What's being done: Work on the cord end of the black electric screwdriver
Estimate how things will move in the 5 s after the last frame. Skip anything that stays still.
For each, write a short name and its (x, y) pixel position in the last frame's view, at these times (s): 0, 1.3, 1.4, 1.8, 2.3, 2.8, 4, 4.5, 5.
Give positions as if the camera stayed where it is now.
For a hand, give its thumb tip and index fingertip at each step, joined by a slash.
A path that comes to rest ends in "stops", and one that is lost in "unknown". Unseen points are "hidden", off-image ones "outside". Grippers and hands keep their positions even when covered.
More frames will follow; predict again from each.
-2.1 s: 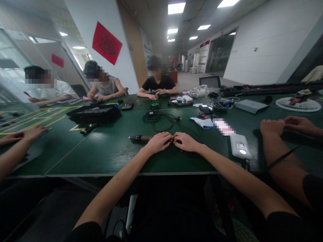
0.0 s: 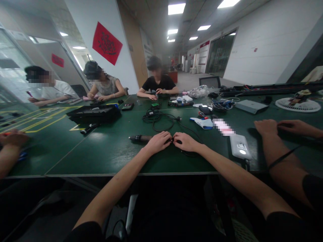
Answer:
black corded electric screwdriver: (150, 140) (150, 140) (150, 140) (150, 140) (149, 140) (139, 139) (69, 159) (76, 155) (119, 142)
left hand: (171, 142)/(172, 140) (171, 142)/(172, 140) (171, 142)/(172, 140) (171, 143)/(173, 140) (171, 141)/(173, 141) (161, 136)/(161, 136) (96, 138)/(90, 139) (116, 136)/(115, 138) (154, 141)/(154, 143)

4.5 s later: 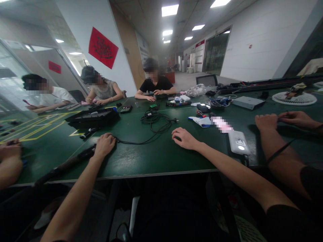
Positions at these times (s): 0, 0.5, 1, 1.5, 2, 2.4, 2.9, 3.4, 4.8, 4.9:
black corded electric screwdriver: (77, 160) (118, 145) (145, 141) (149, 140) (148, 138) (148, 139) stops
left hand: (116, 139)/(115, 140) (154, 142)/(154, 143) (185, 145)/(185, 144) (185, 145)/(185, 145) (172, 141)/(171, 141) (168, 142)/(170, 136) (166, 147)/(167, 143) (168, 146)/(169, 142) (167, 148)/(168, 145) (167, 148)/(168, 145)
right hand: (175, 139)/(174, 140) (175, 138)/(173, 138) (182, 128)/(181, 129) (180, 130)/(178, 131) (173, 140)/(175, 144) (174, 142)/(172, 143) (172, 147)/(173, 150) (173, 147)/(170, 147) (172, 146)/(173, 148) (172, 146)/(173, 149)

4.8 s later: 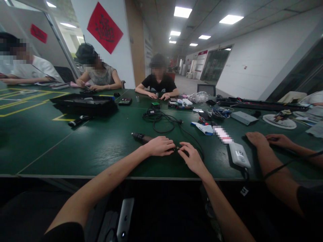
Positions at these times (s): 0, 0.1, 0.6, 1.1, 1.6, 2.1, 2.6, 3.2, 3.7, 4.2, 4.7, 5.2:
left hand: (173, 152)/(174, 148) (173, 152)/(174, 149) (174, 154)/(175, 150) (172, 154)/(176, 152) (174, 154)/(179, 152) (173, 153)/(175, 151) (173, 154)/(175, 150) (173, 154)/(176, 150) (173, 154)/(175, 150) (173, 153)/(179, 151) (174, 154)/(180, 150) (174, 153)/(182, 150)

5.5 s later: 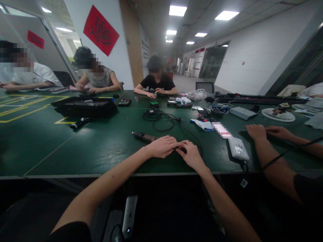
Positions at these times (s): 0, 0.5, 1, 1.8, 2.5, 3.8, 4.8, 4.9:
left hand: (174, 150)/(183, 145) (173, 149)/(175, 147) stops

